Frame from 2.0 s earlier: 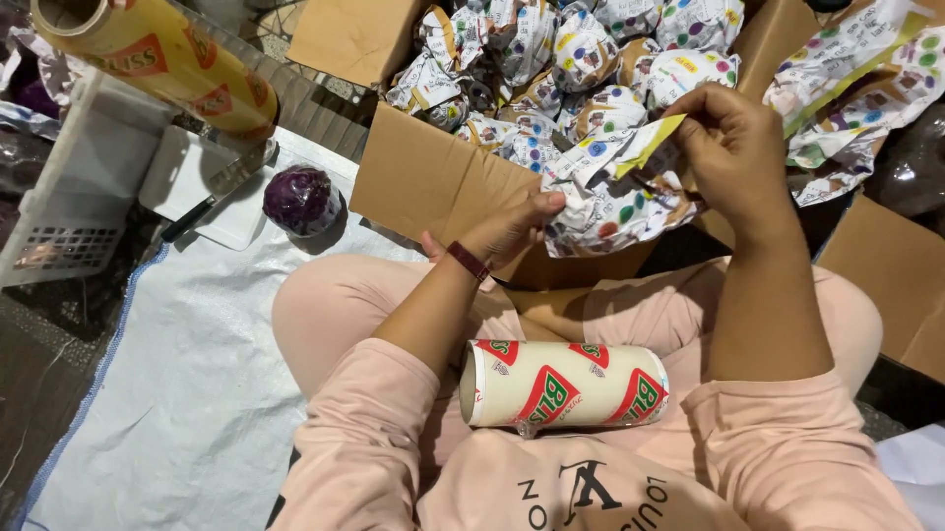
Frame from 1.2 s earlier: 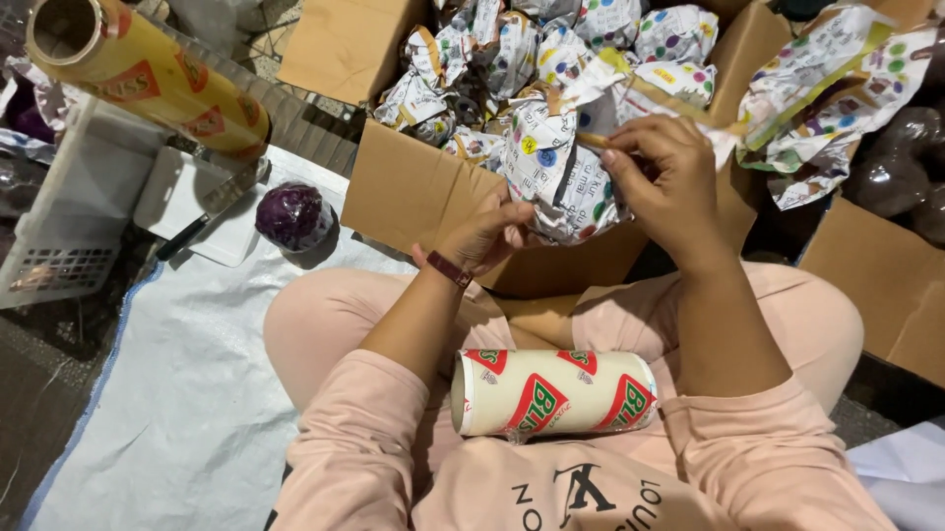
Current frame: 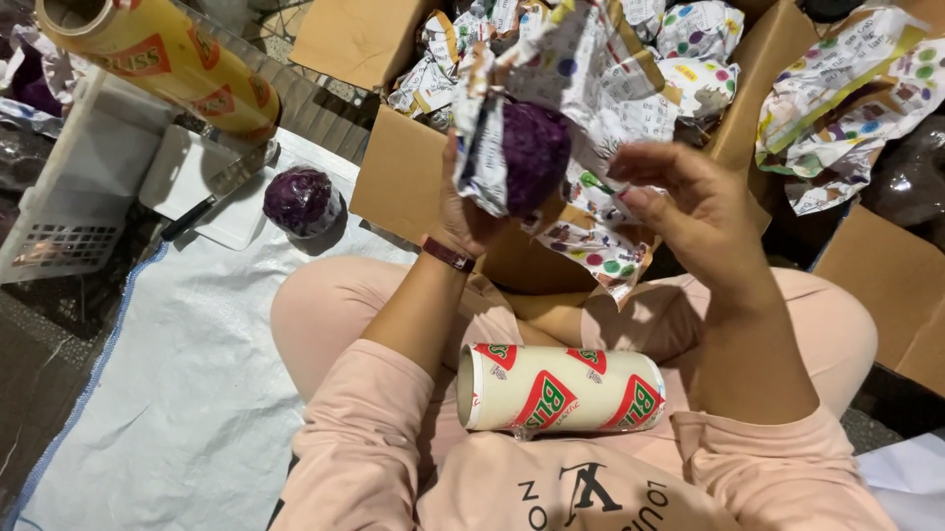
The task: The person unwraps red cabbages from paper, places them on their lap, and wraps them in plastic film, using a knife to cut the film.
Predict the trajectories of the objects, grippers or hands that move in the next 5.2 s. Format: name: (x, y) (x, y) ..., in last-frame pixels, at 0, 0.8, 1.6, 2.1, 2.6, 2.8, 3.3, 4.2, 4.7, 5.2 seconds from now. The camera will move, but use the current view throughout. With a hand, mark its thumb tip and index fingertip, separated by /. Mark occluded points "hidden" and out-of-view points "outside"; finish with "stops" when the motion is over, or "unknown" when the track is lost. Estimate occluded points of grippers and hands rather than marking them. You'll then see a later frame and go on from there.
red cabbage: (532, 152) (588, 171) (684, 130) (886, 132) outside outside outside (893, 153) (869, 140) (843, 127)
polka-dot paper wrapper: (579, 125) (553, 127) (585, 109) (712, 57) outside (896, 20) (706, 71) (684, 58) (880, 44) outside
left hand: (453, 118)/(510, 107) (504, 159)/(520, 156) (520, 151)/(520, 136) (697, 3)/outside outside (888, 63)/(847, 21) (648, 196)/(635, 168) (647, 95)/(643, 94) (884, 130)/(867, 118) (569, 447)/(567, 351)
right hand: (618, 205)/(614, 155) (564, 227)/(617, 139) (693, 144)/(701, 108) outside/(891, 87) outside outside outside outside/(926, 127) unknown

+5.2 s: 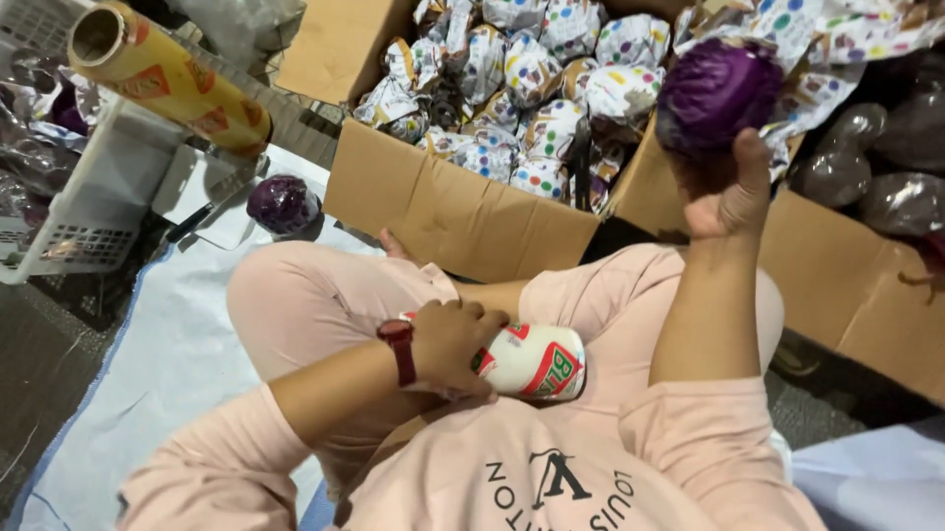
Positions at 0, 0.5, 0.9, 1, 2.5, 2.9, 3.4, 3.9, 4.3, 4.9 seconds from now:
red cabbage: (719, 99) (735, 162) (690, 160) (691, 166) (631, 226) (572, 270) (568, 287) (547, 298) (505, 376) (502, 383)
white Bliss plastic film roll: (499, 358) (538, 374) (539, 341) (545, 345) (526, 386) (521, 375) (537, 430) (502, 433) stops
left hand: (493, 403)/(502, 321) (505, 392)/(538, 335) (539, 399)/(532, 307) (543, 412)/(536, 307) (513, 349)/(526, 349) (529, 379)/(536, 368) (558, 413)/(599, 417) (569, 447)/(601, 446) (542, 282)/(537, 280) (513, 288)/(512, 290)
right hand: (743, 138)/(731, 93) (773, 194)/(743, 132) (712, 190)/(703, 148) (705, 190)/(703, 152) (670, 247)/(650, 197) (623, 266)/(556, 241) (610, 288)/(558, 267) (588, 306)/(576, 300) (535, 371)/(501, 316) (575, 300)/(521, 302)

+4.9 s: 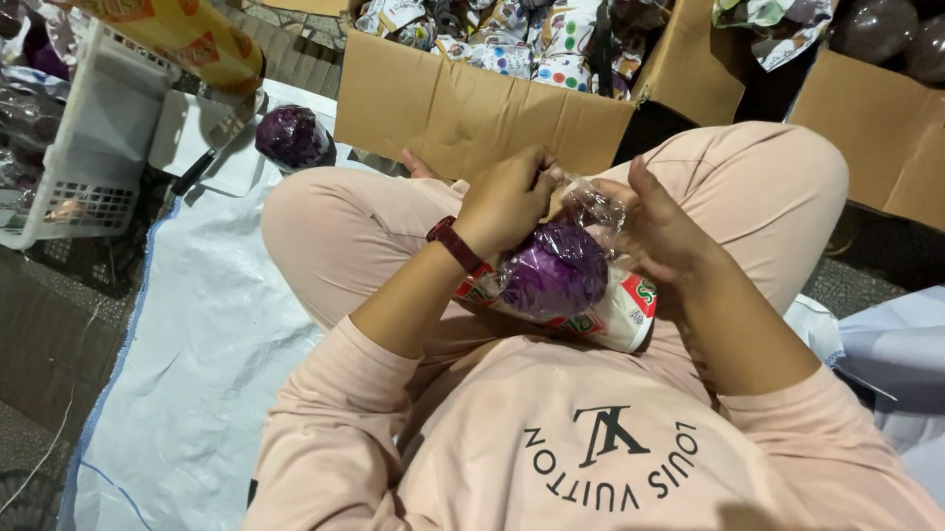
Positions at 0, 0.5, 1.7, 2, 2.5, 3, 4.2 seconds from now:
red cabbage: (554, 271) (557, 265) (543, 272) (544, 272) (539, 270) (537, 274) (537, 282)
left hand: (557, 171)/(553, 177) (540, 161)/(537, 166) (500, 250)/(490, 257) (512, 260)/(501, 257) (477, 230)/(480, 225) (502, 238)/(501, 224) (505, 196)/(497, 153)
right hand: (632, 163)/(563, 190) (578, 165)/(573, 165) (543, 332)/(530, 220) (538, 326)/(532, 222) (532, 322)/(533, 221) (529, 322)/(530, 223) (528, 331)/(529, 237)

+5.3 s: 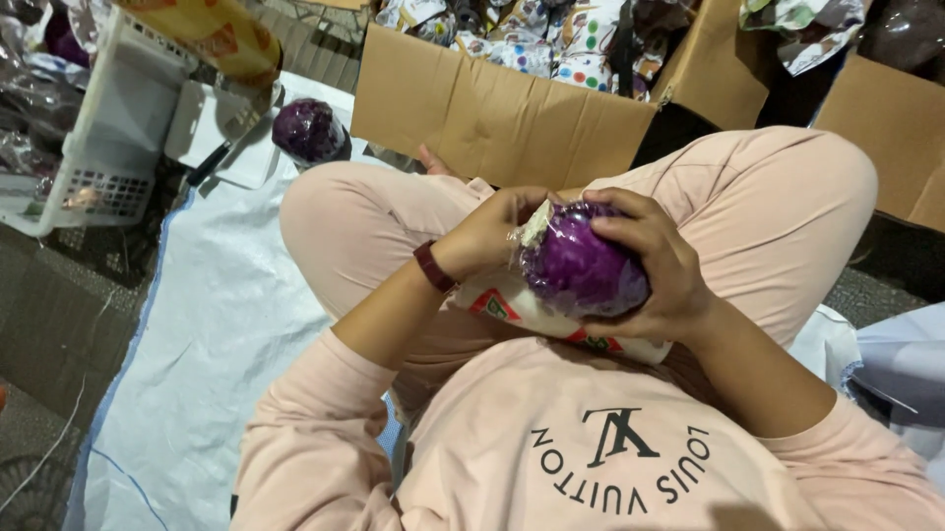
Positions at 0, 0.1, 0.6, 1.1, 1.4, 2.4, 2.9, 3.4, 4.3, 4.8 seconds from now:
red cabbage: (582, 260) (583, 260) (621, 213) (623, 224) (631, 246) (596, 216) (556, 159) (557, 176) (521, 149) (525, 161)
black utility knife: (623, 55) (623, 55) (623, 55) (623, 55) (623, 55) (623, 55) (623, 55) (627, 53) (733, 190) (679, 217)
left hand: (571, 239)/(574, 218) (574, 239)/(576, 215) (558, 240)/(577, 246) (561, 231)/(566, 233) (540, 204)/(547, 213) (571, 249)/(592, 171) (530, 153)/(557, 135) (509, 161)/(556, 156) (485, 164)/(510, 134) (497, 175)/(419, 152)
right hand: (568, 322)/(594, 219) (570, 327)/(599, 223) (600, 281)/(636, 161) (637, 235)/(618, 178) (661, 251)/(619, 219) (654, 155)/(578, 212) (613, 192)/(620, 194) (636, 64)/(643, 38) (736, 218)/(723, 182) (662, 240)/(655, 226)

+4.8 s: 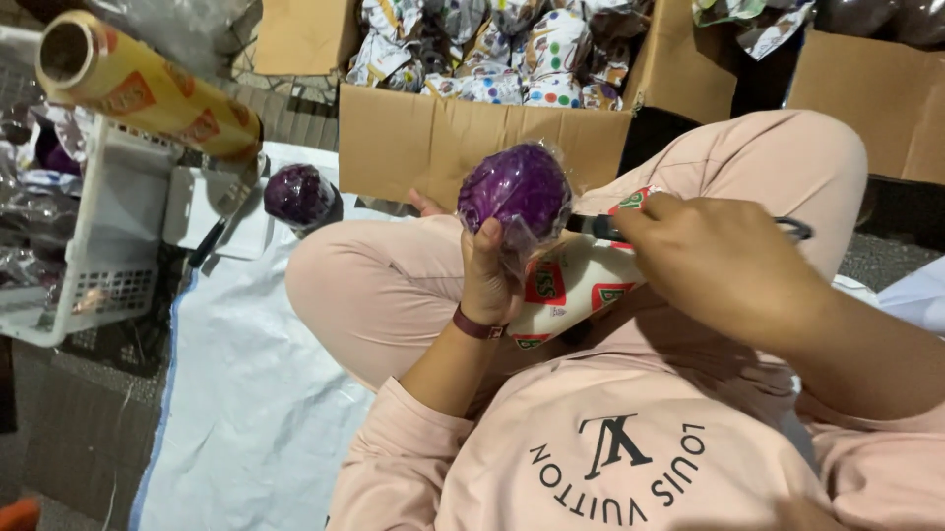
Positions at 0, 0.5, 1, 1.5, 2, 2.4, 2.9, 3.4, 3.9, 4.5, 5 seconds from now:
red cabbage: (514, 196) (495, 197) (475, 177) (377, 69) (509, 104) (536, 129) (547, 143) (566, 152) (584, 185) (570, 160) (533, 151)
black utility knife: (672, 227) (745, 133) (595, 220) (684, 205) (797, 180) (804, 204) stops
left hand: (490, 218)/(410, 203) (461, 220)/(413, 193) (415, 187)/(472, 158) (305, 115)/(367, 33) (472, 145)/(494, 108) (521, 192)/(514, 105) (545, 202)/(518, 91) (575, 205)/(530, 105) (586, 251)/(560, 123) (593, 208)/(543, 110) (477, 134)/(523, 132)
right hand: (660, 250)/(650, 238) (733, 158)/(742, 141) (572, 212)/(559, 200) (649, 207)/(658, 187) (781, 181)/(830, 131) (654, 90)/(599, 88) (622, 79)/(619, 84) (656, 50)/(655, 64) (633, 85)/(634, 99) (591, 57)/(604, 38) (614, 110)/(618, 105)

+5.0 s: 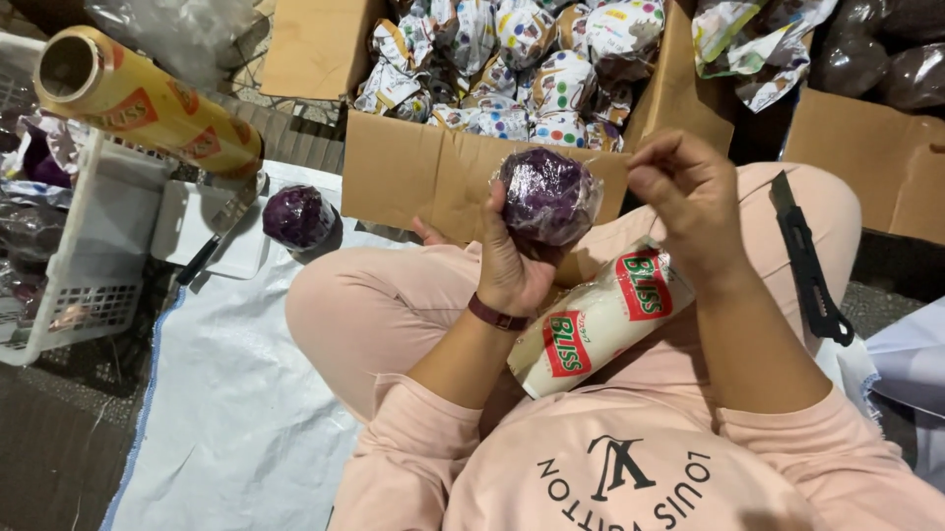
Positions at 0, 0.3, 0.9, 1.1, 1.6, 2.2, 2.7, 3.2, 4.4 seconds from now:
red cabbage: (545, 196) (541, 198) (549, 207) (568, 213) (557, 214) (536, 192) (525, 199) (531, 198) (533, 200)
left hand: (492, 178)/(535, 175) (499, 186)/(529, 179) (541, 233)/(519, 163) (585, 266)/(513, 159) (487, 183)/(509, 170) (472, 175)/(536, 159) (474, 176)/(533, 156) (482, 177)/(534, 162) (494, 166)/(537, 180)
right hand: (632, 167)/(635, 163) (582, 186)/(591, 185) (586, 151)/(590, 158) (596, 153)/(577, 143) (565, 154)/(542, 154) (568, 208)/(561, 204) (551, 213)/(560, 214) (543, 218)/(556, 203) (566, 191)/(572, 203)

